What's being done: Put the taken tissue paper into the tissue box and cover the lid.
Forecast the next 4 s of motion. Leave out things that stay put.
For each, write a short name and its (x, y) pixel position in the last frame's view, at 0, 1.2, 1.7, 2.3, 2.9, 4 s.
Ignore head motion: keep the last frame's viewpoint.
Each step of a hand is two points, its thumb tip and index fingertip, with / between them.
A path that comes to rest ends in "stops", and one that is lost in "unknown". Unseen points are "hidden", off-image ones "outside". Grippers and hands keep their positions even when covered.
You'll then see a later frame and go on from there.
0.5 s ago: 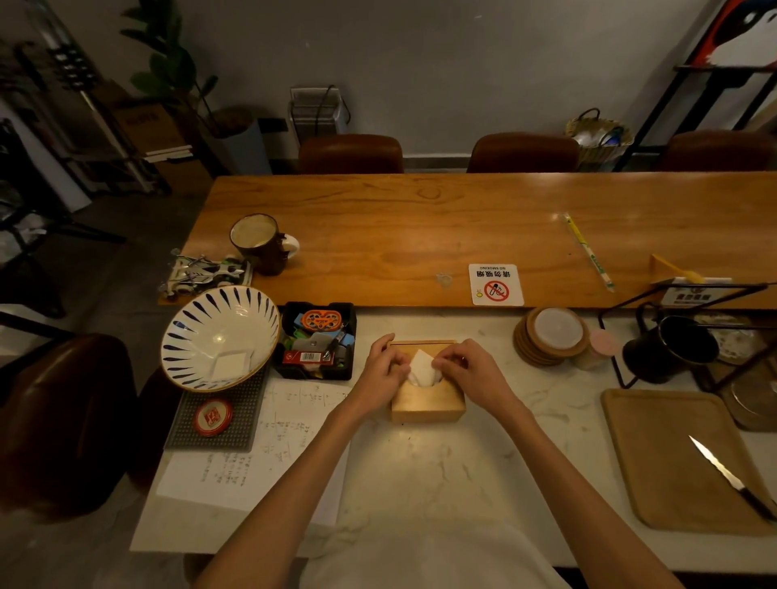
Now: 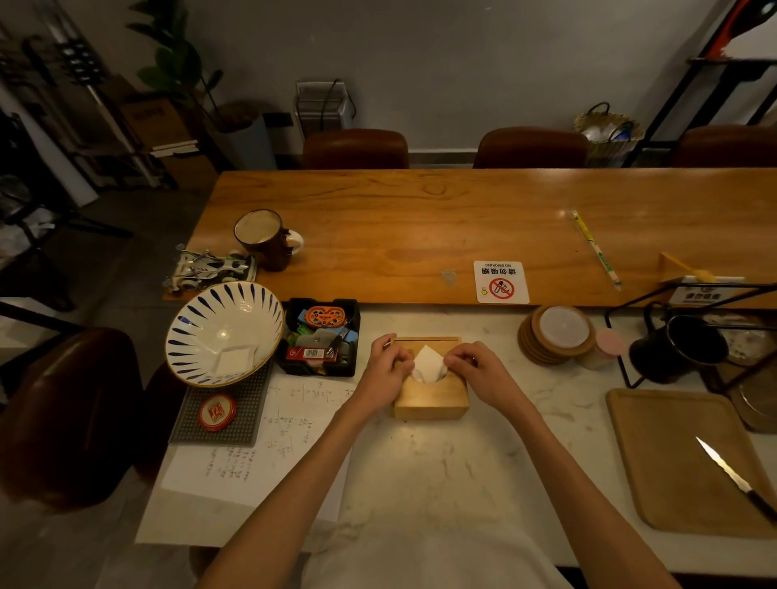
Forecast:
square wooden tissue box: (430, 380) (430, 380) (429, 381) (444, 374) (443, 332) (442, 333)
white tissue paper: (427, 364) (427, 367) (428, 368) (443, 365) (444, 323) (445, 317)
left hand: (410, 362)/(412, 364) (411, 365)/(412, 366) (397, 355)/(389, 338) (423, 364)/(409, 350) (435, 336)/(405, 310) (408, 360)/(408, 327)
right hand: (447, 359)/(442, 361) (443, 359)/(438, 363) (472, 350)/(460, 344) (487, 359)/(462, 357) (468, 321)/(467, 316) (465, 364)/(479, 328)

